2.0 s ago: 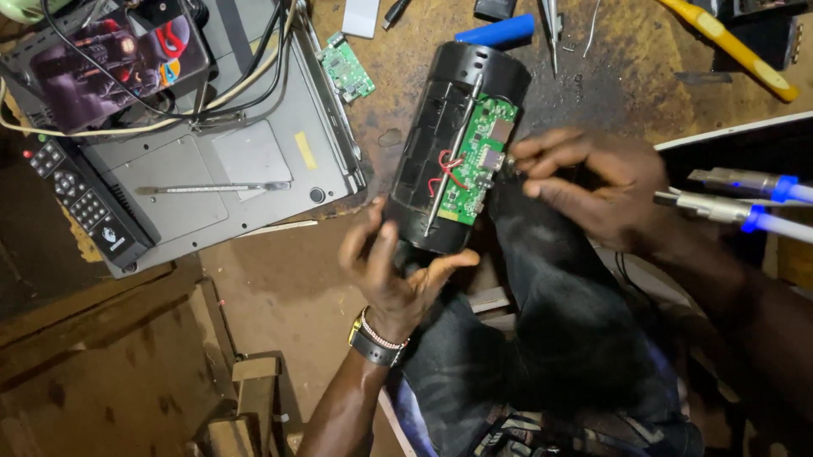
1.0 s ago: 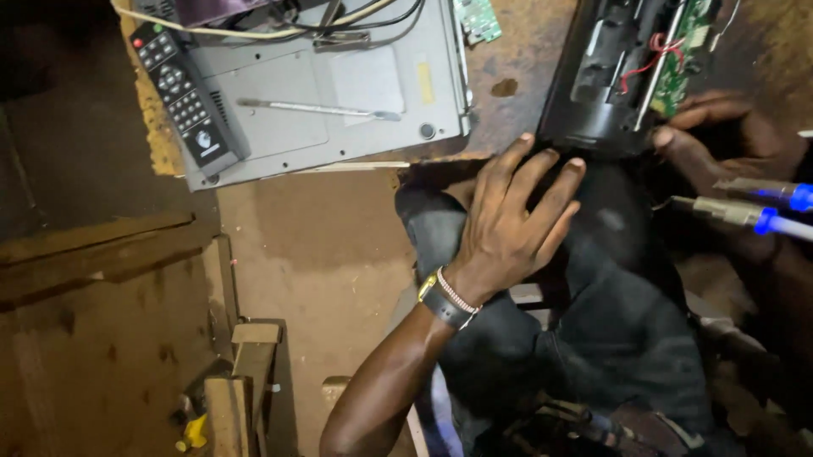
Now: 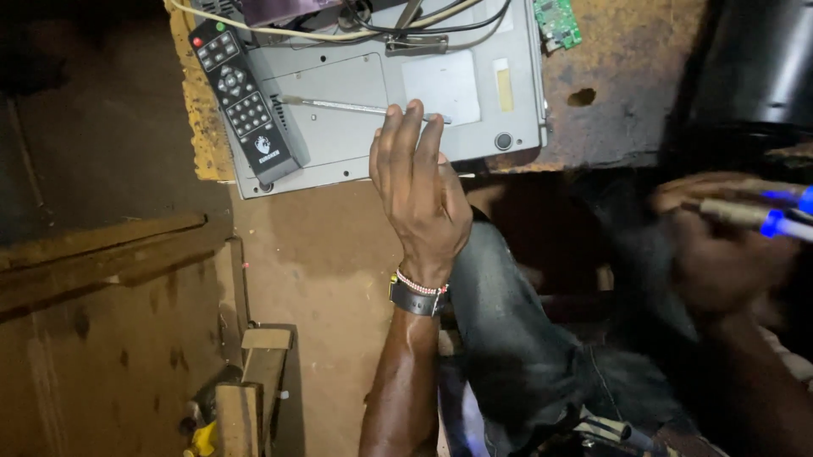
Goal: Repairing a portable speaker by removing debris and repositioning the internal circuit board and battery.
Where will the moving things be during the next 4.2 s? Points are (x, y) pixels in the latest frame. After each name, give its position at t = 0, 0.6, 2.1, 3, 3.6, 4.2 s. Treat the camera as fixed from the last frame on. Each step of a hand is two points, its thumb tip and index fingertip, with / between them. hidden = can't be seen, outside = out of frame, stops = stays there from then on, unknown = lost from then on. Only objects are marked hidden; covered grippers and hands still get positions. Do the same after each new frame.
left hand: (434, 157)/(439, 121) (431, 150)/(436, 125) (450, 164)/(473, 139) (466, 152)/(459, 130) (467, 153)/(458, 132) (447, 168)/(457, 133)
right hand: (685, 206)/(689, 197) (460, 137)/(464, 129) (515, 131)/(506, 120) (488, 157)/(482, 129) (484, 155)/(487, 123) (474, 153)/(483, 130)

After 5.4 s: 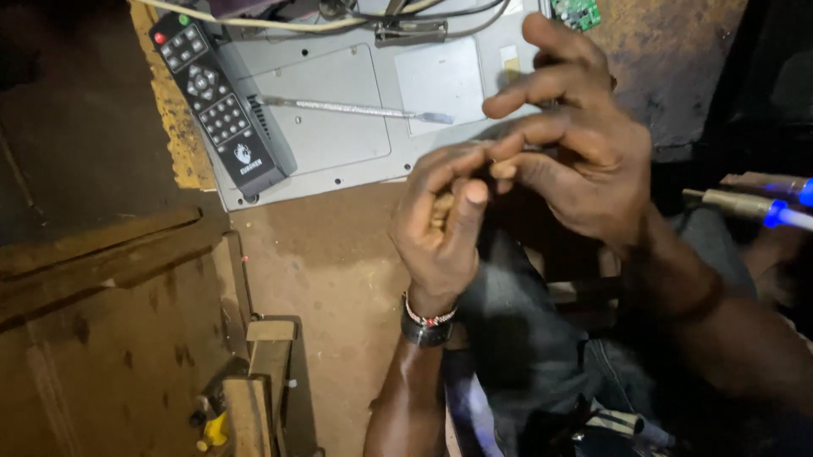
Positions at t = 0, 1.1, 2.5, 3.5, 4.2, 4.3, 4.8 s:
tiny metal component: hidden (483, 159) (487, 161) (488, 159) (488, 159) (488, 159) (494, 178)
left hand: (473, 188)/(475, 158) (475, 187)/(480, 171) (478, 192)/(482, 171) (482, 192)/(483, 167) (480, 190)/(482, 171) (483, 190)/(485, 171) (484, 199)/(489, 189)
right hand: (498, 159)/(492, 143) (493, 169)/(490, 156) (494, 181)/(497, 163) (491, 178)/(494, 161) (487, 174)/(495, 162) (488, 178)/(493, 163) (495, 197)/(499, 181)

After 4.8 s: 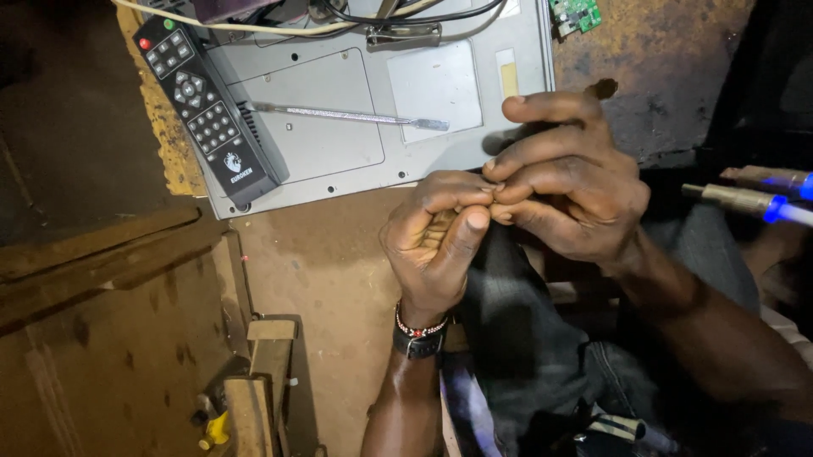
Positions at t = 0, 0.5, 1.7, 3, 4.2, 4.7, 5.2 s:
black cylindrical speaker with exposed circuit board: (770, 74) (770, 74) (770, 74) (770, 74) (712, 75) (697, 106) (698, 108)
left hand: (481, 212)/(486, 199) (483, 215)/(492, 200) (480, 208)/(490, 195) (666, 280)/(663, 259) (800, 182)/(725, 77) (737, 181)/(681, 88) (696, 204)/(702, 128)
right hand: (492, 208)/(496, 191) (499, 212)/(506, 194) (503, 203)/(503, 188) outside outside outside outside

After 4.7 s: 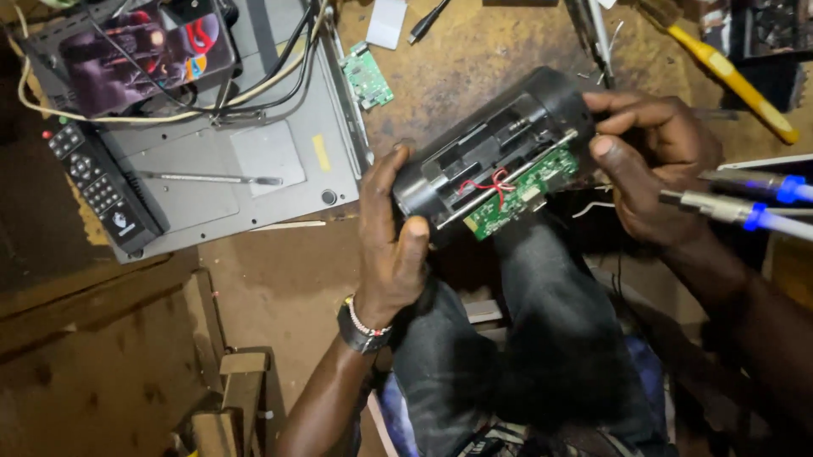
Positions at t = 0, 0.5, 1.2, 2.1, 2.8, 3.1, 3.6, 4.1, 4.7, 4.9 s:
left hand: (416, 224)/(405, 155) (415, 239)/(398, 187) (467, 232)/(446, 214) (466, 232)/(443, 208) stops
right hand: (598, 133)/(610, 127) (598, 143)/(613, 136) (593, 144)/(608, 136) (547, 217)/(554, 213) (541, 220)/(549, 214) (539, 222)/(544, 216) (519, 230)/(520, 218) (509, 233)/(507, 220) (513, 222)/(517, 213) (514, 224)/(518, 214)

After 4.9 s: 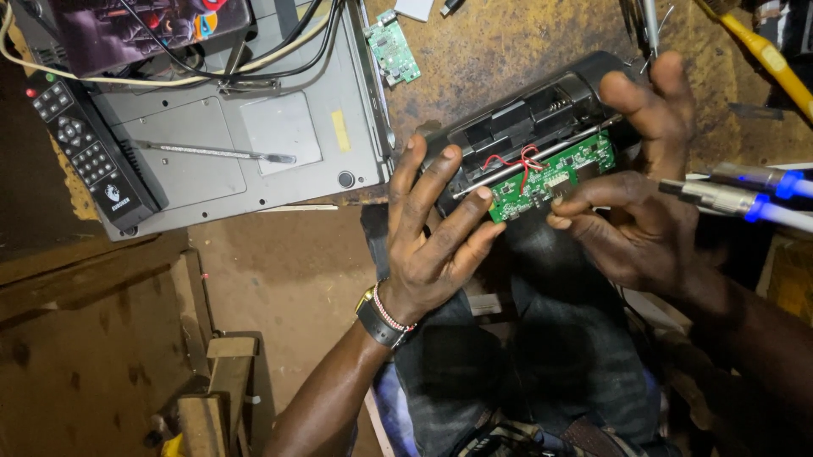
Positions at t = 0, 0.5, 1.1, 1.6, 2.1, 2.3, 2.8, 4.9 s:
black cylindrical speaker with exposed circuit board: (533, 135) (536, 135) (523, 138) (520, 138) (517, 138) (516, 137) (520, 137) (533, 135)
right hand: (557, 215)/(560, 205) (553, 224)/(549, 208) (512, 221)/(518, 206) (517, 215)/(514, 194) (513, 219)/(510, 187) (517, 220)/(506, 187) (535, 214)/(526, 186) (632, 10)/(652, 8)

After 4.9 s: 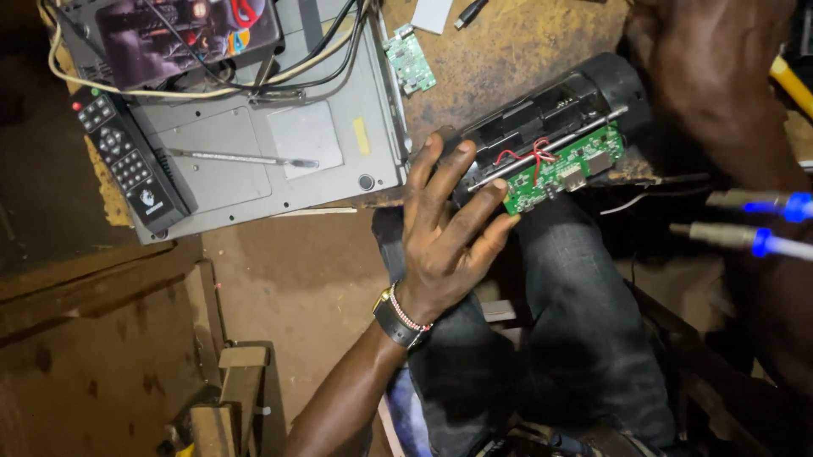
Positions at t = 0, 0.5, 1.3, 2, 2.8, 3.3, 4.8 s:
black cylindrical speaker with exposed circuit board: (549, 133) (548, 134) (551, 131) (544, 135) (542, 124) (545, 123) (537, 22)
soldering iron with metal shaft: hidden (665, 0) outside (672, 1) outside stops
left hand: (511, 213)/(500, 187) (514, 212)/(501, 184) (508, 194)/(497, 169) (509, 200)/(494, 169) (519, 192)/(493, 162) (528, 193)/(483, 134) (523, 117)/(465, 48)
right hand: (639, 19)/(658, 16) (701, 10)/(700, 22) (673, 42)/(682, 1) (708, 43)/(697, 33) (677, 110)/(681, 78) (634, 136)/(655, 106) (627, 160)/(635, 126)

